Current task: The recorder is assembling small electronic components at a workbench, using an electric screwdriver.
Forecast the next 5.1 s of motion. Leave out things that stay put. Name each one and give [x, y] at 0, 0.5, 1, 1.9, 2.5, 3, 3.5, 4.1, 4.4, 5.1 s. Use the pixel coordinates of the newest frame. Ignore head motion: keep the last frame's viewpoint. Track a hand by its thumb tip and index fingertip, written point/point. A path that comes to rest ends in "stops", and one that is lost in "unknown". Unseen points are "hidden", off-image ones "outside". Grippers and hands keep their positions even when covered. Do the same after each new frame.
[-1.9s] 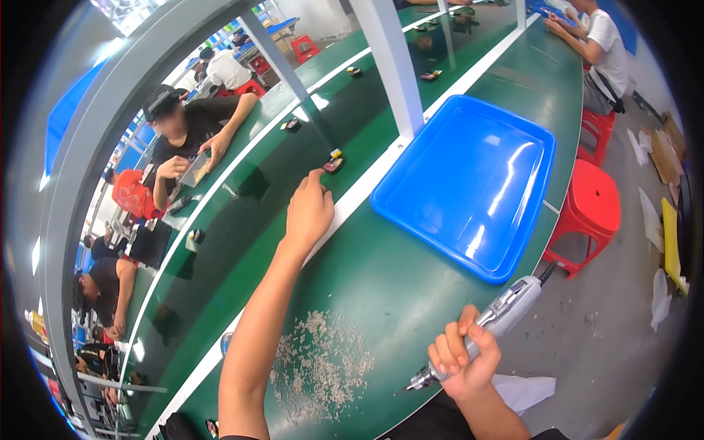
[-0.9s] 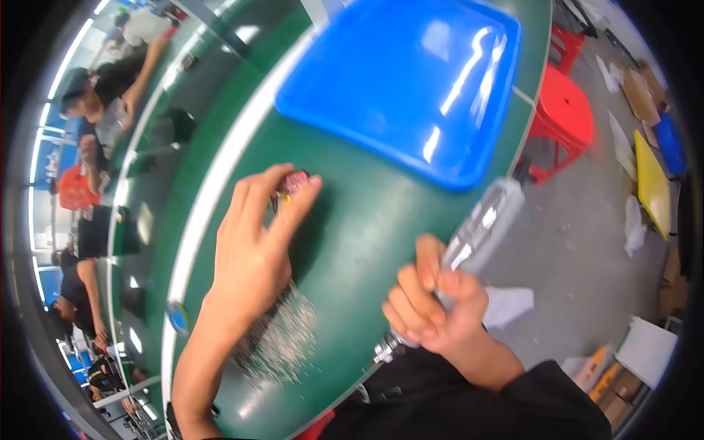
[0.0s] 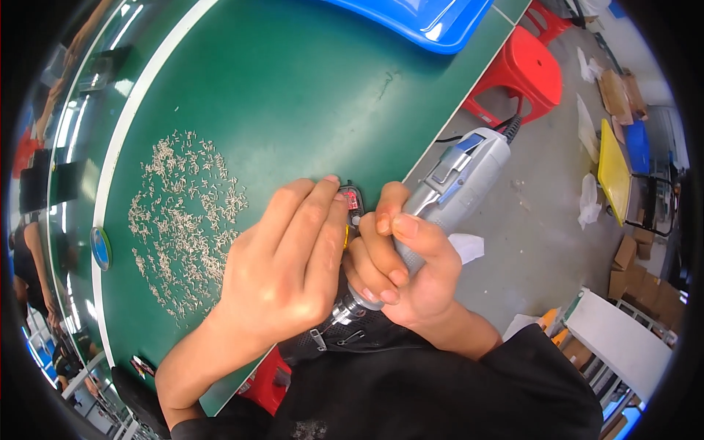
silver electric screwdriver: [427, 218] [509, 172] [449, 128] [423, 133] [445, 122] [406, 132] [416, 147] [413, 142] [393, 215] [392, 294]
small black module with red circuit board and battery: [350, 209] [358, 211] [356, 213] [359, 213] [189, 321] [141, 353] stops
tiny silver screw: hidden hidden hidden hidden hidden hidden hidden hidden [286, 327] [292, 348]
left hand: [321, 232]/[340, 195] [322, 241]/[336, 202] [319, 236]/[329, 200] [327, 234]/[332, 199] [296, 291]/[293, 252] [166, 340]/[147, 324] [166, 309]/[159, 300] [183, 325]/[175, 318] [283, 328]/[271, 330] [281, 350]/[298, 342]
right hand: [400, 216]/[387, 226] [561, 145]/[520, 170] [547, 43]/[478, 62] [491, 35]/[435, 90] [540, 52]/[502, 83] [436, 65]/[424, 88] [449, 73]/[438, 97] [455, 72]/[426, 92] [461, 122]/[416, 163] [540, 238]/[455, 277]

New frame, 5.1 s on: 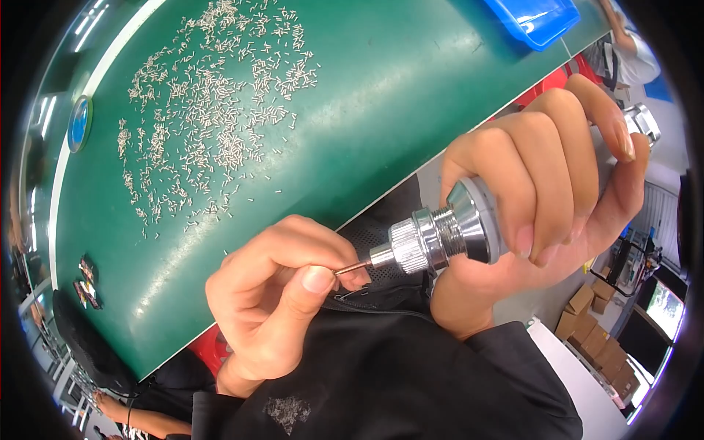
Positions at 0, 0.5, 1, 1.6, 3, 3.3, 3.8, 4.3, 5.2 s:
silver electric screwdriver: [517, 198] [517, 199] [499, 173] [500, 91] [487, 80] [497, 82] [495, 82] [491, 85] [513, 170]
tiny silver screw: [334, 273] [344, 262] [337, 244] [360, 142] hidden hidden hidden hidden [389, 259]
left hand: [331, 269]/[333, 269] [339, 251]/[342, 251] [382, 253]/[345, 215] [150, 60]/[164, 43] outside outside outside outside [379, 111]/[401, 75]
right hand: [644, 154]/[618, 158] [649, 153]/[627, 148] [603, 126]/[583, 122] [508, 63]/[493, 69] [464, 62]/[460, 62] [482, 59]/[476, 64] [485, 63]/[477, 68] [495, 64]/[479, 69] [518, 152]/[502, 160]

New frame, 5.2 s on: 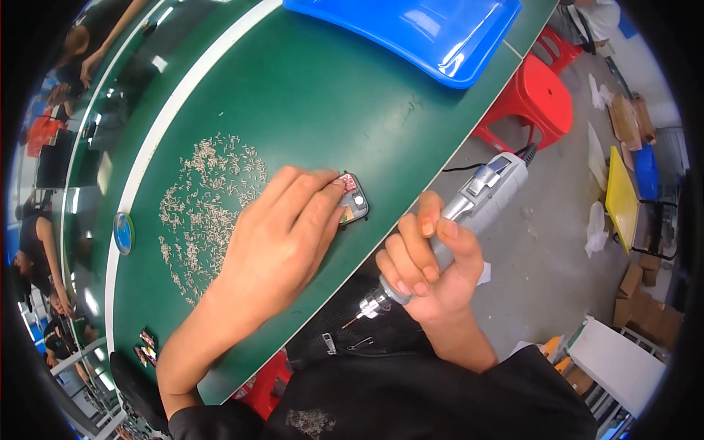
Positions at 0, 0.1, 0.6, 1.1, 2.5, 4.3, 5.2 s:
silver electric screwdriver: [445, 236] [443, 234] [446, 227] [448, 216] [443, 152] hidden [390, 138]
small black module with red circuit board and battery: [351, 199] [355, 198] [382, 212] [381, 216] [392, 212] [151, 346] [151, 346]
left hand: [336, 213]/[340, 184] [337, 207]/[341, 182] [354, 233]/[368, 206] [352, 239]/[357, 208] [359, 242]/[362, 220] [307, 407]/[315, 394] [330, 355]/[332, 353]
right hand: [450, 218]/[432, 233] [445, 219]/[427, 234] [426, 230]/[411, 237] [435, 227]/[420, 234] [497, 75]/[459, 105] unknown

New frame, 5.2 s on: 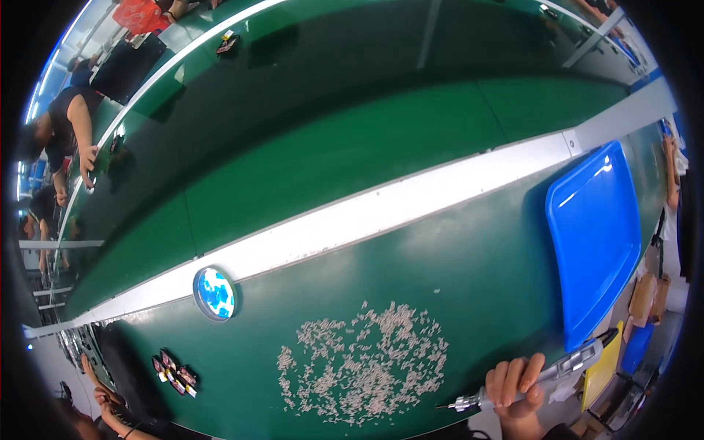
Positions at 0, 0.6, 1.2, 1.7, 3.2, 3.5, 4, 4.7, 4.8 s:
silver electric screwdriver: [533, 383] [524, 366] [592, 368] [518, 186] [504, 190] [501, 190] [509, 195] [471, 300] [469, 307]
left hand: [310, 395]/[312, 393] [315, 375]/[313, 368] outside unknown
right hand: [539, 386]/[527, 384] [534, 349]/[523, 348] [645, 343]/[613, 343] [537, 154]/[453, 135] [518, 167]/[432, 142] [522, 167]/[434, 141] [528, 169]/[444, 148] [472, 295]/[369, 270] [463, 307]/[361, 283]

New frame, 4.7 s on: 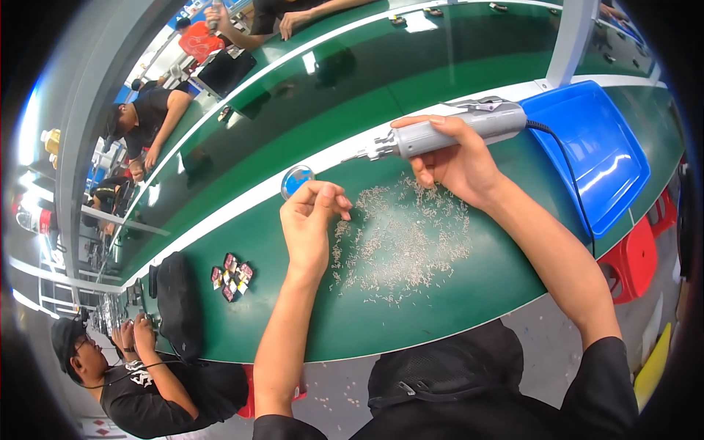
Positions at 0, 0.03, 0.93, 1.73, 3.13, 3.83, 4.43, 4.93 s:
silver electric screwdriver: [449, 132] [448, 133] [444, 147] [440, 151] [464, 118] [457, 122] stops
right hand: [437, 112]/[392, 125] [434, 116]/[389, 131] [421, 140]/[379, 153] [416, 143]/[380, 158] [450, 101]/[417, 114] [439, 111]/[406, 120] stops

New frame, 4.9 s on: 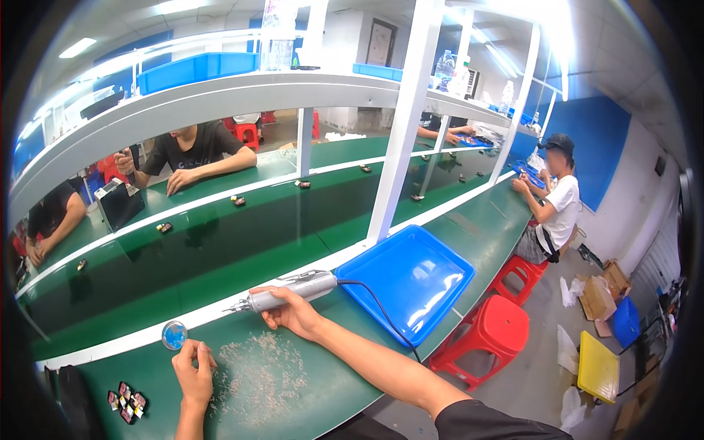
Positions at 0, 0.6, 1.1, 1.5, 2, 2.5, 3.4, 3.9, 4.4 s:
silver electric screwdriver: [288, 293] [287, 293] [287, 293] [289, 291] [291, 292] [291, 291] [292, 292] [288, 297] [306, 274]
right hand: [272, 287]/[250, 292] [271, 287]/[249, 293] [272, 286]/[251, 291] [272, 286]/[251, 290] [275, 287]/[254, 291] [274, 287]/[252, 291] [274, 288]/[253, 291] [270, 291]/[250, 294] [292, 266]/[272, 267]

